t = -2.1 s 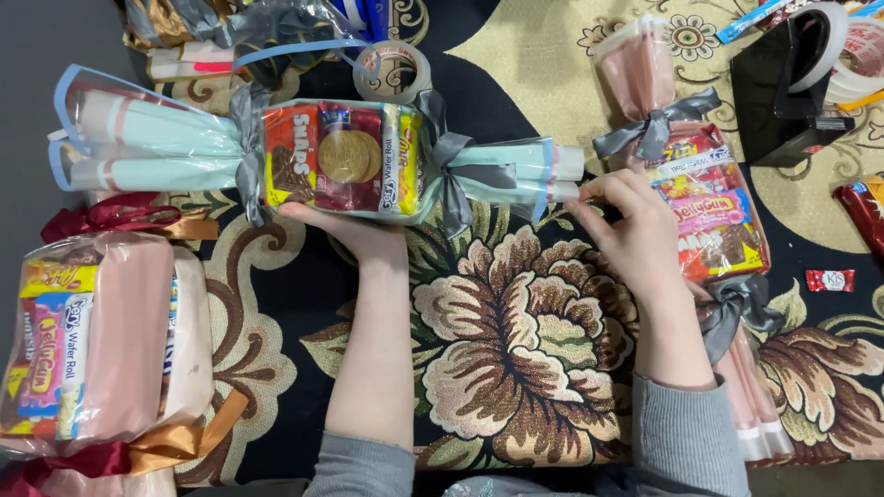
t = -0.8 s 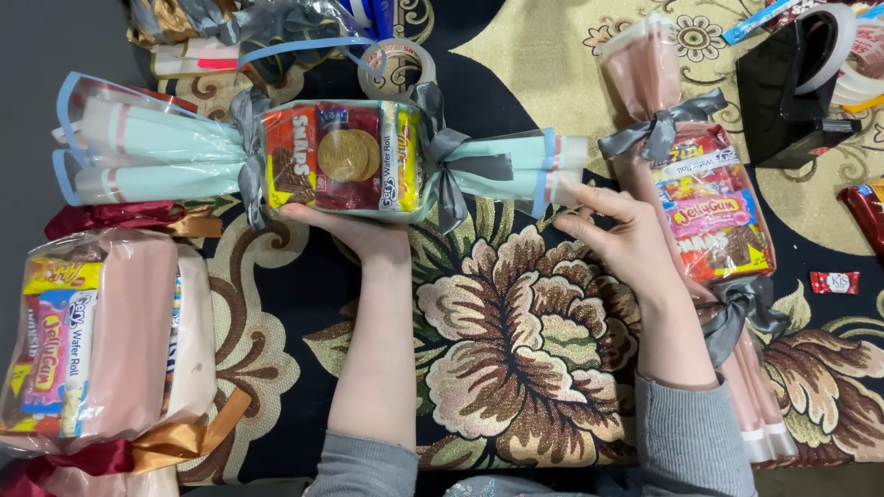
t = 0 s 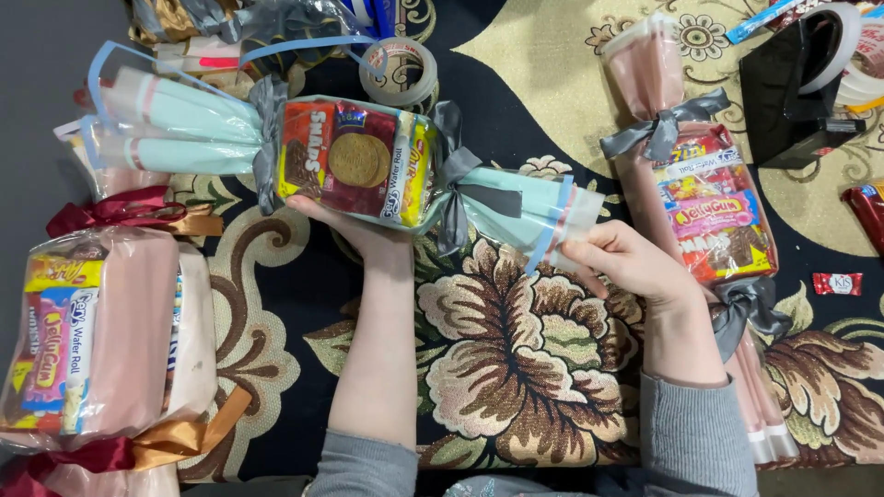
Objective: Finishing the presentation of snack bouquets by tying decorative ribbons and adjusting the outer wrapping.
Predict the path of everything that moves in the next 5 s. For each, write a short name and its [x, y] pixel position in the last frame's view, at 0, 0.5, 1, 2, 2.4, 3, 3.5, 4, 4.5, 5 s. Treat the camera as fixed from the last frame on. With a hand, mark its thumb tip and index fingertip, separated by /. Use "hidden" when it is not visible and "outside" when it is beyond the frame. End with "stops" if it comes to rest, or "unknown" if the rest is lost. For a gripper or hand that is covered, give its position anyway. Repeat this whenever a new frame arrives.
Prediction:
mint-green wrapped snack bouquet with gray bows: [356, 163] [347, 160] [352, 160] [355, 157] [350, 155] [367, 154] [372, 160] [362, 158] [458, 179] [548, 229]
left hand: [272, 187]/[322, 127] [280, 210]/[310, 128] [265, 186]/[309, 133] [270, 187]/[314, 134] [269, 194]/[315, 137] [279, 188]/[330, 133] [287, 178]/[338, 123] [290, 186]/[340, 112] [379, 133]/[484, 134] [449, 154]/[536, 187]
right hand: [564, 248]/[543, 257] [618, 239]/[597, 244] [587, 221]/[591, 209] [570, 215]/[577, 208] [590, 199]/[593, 206] [530, 236]/[529, 213] [538, 256]/[517, 248] [635, 309]/[596, 314] [601, 197]/[565, 193] [600, 200]/[583, 180]

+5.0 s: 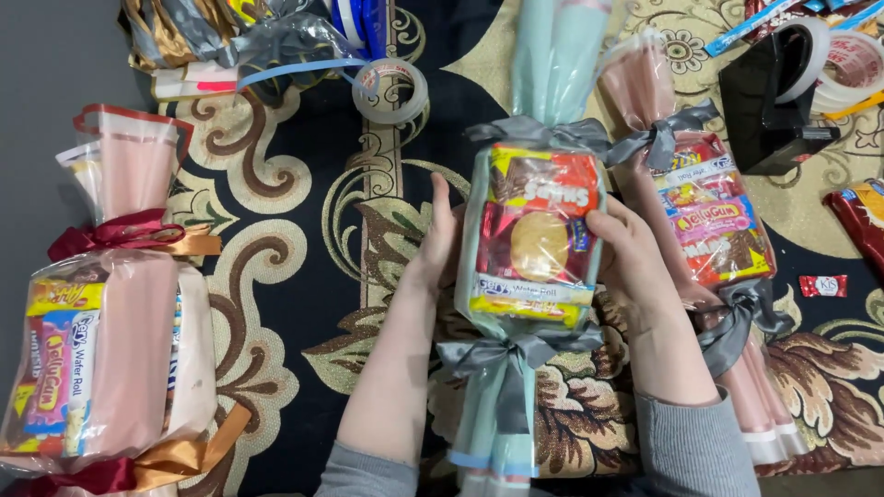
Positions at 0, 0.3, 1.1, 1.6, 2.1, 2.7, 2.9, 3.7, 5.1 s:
mint-green wrapped snack bouquet with gray bows: [536, 239] [570, 156] [436, 146] [367, 148] [367, 159] [356, 157] stops
left hand: [436, 170]/[523, 199] [468, 185]/[500, 177] [390, 179]/[434, 130] [312, 192]/[347, 135] [313, 191]/[357, 146] [293, 192]/[340, 140] [295, 187]/[341, 138] [295, 190]/[338, 146] [295, 184]/[344, 141]
right hand: [585, 210]/[569, 191] [610, 199]/[613, 176] [529, 235]/[517, 232] [612, 198]/[616, 194] [558, 251]/[573, 285] [579, 222]/[572, 242] [587, 200]/[599, 206] [575, 227]/[573, 219] [569, 245]/[563, 221]

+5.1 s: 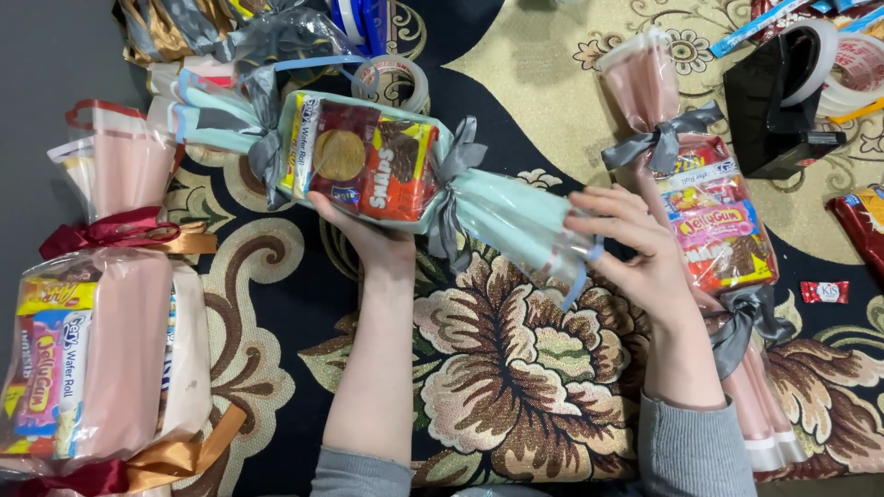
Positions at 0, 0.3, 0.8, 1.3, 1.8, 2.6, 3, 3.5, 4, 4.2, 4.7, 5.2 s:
mint-green wrapped snack bouquet with gray bows: [359, 159] [379, 161] [434, 165] [413, 158] [419, 161] [395, 158] [465, 181] [517, 228] [535, 268] [536, 268] [543, 260] [547, 224]
left hand: [296, 184]/[346, 140] [309, 178]/[370, 134] [343, 168]/[414, 137] [332, 172]/[382, 139] [341, 172]/[387, 143] [313, 179]/[370, 140] [375, 162]/[458, 147] [440, 172]/[486, 172] [468, 182]/[463, 167] [465, 185]/[468, 160] [462, 176]/[486, 161] [480, 185]/[517, 205]
right hand: [574, 250]/[568, 226] [582, 278]/[547, 285] [516, 268]/[507, 258] [550, 243]/[576, 235] [564, 253]/[574, 242] [554, 276]/[579, 226] [580, 212]/[556, 194] [567, 206]/[546, 212] [604, 199]/[580, 170] [604, 204]/[584, 178] [618, 198]/[594, 180] [637, 186]/[607, 149]

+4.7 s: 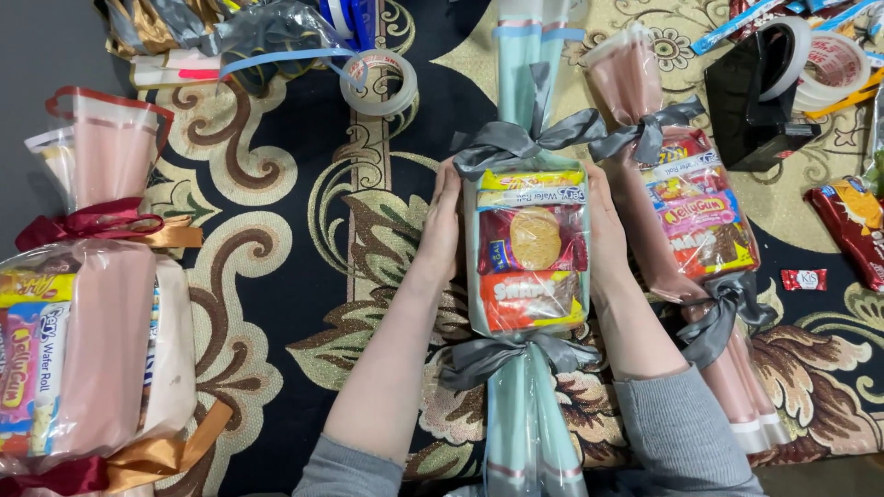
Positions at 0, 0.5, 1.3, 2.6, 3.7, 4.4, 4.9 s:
mint-green wrapped snack bouquet with gray bows: [530, 248] [534, 211] [503, 225] [510, 253] [510, 250] stops
left hand: [450, 164]/[474, 151] [467, 172]/[504, 194] [450, 176]/[451, 162] [469, 181]/[478, 180] [459, 178]/[467, 178] [486, 186]/[477, 169] [482, 184]/[478, 174]
right hand: [603, 185]/[579, 169] [621, 171]/[592, 137] [538, 207]/[522, 224] [544, 174]/[526, 176] [549, 166]/[535, 175] [579, 161]/[569, 151] [724, 167]/[725, 185]

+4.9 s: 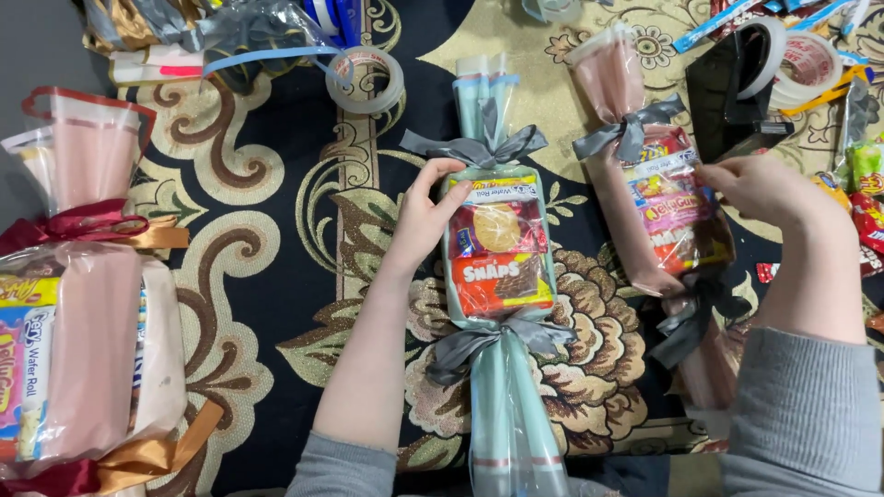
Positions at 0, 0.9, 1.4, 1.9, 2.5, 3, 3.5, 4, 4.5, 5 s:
pink wrapped snack bouquet with gray bows: [666, 204] [599, 247] [608, 244] stops
left hand: [467, 185]/[464, 174] [477, 188]/[473, 172] [471, 188]/[456, 166] [580, 132]/[586, 132] [585, 153]/[570, 166] [545, 148]/[532, 163] [563, 128]/[554, 133] [570, 109]/[578, 87] [627, 149]/[620, 132] [565, 127]/[551, 122]
right hand: [701, 166]/[703, 183] [666, 154]/[665, 148] [669, 122]/[668, 121] [670, 133]/[669, 132] [668, 137]/[670, 116] [657, 153]/[651, 142] [671, 139]/[674, 110] [679, 125]/[693, 74] [647, 143]/[662, 116] [646, 166]/[641, 152]

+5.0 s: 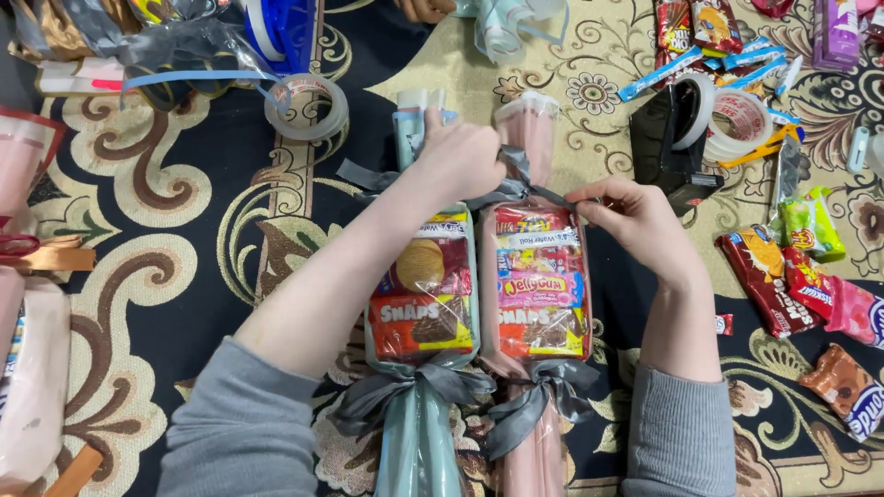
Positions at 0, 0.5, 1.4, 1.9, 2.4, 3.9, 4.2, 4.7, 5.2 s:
left hand: [499, 165]/[488, 159] [534, 163]/[517, 162] [530, 170]/[548, 162] [552, 174]/[566, 175] [513, 160]/[505, 181] [490, 167]/[493, 170] [491, 160]/[489, 163] [502, 178]/[499, 173] [512, 153]/[504, 163]
right hand: [575, 209]/[570, 195] [570, 192]/[571, 172] [568, 180]/[573, 174] [566, 183]/[577, 164] [567, 179]/[550, 168] [568, 183]/[580, 192] [575, 187]/[586, 198] [579, 209]/[587, 205] [579, 206]/[584, 232]

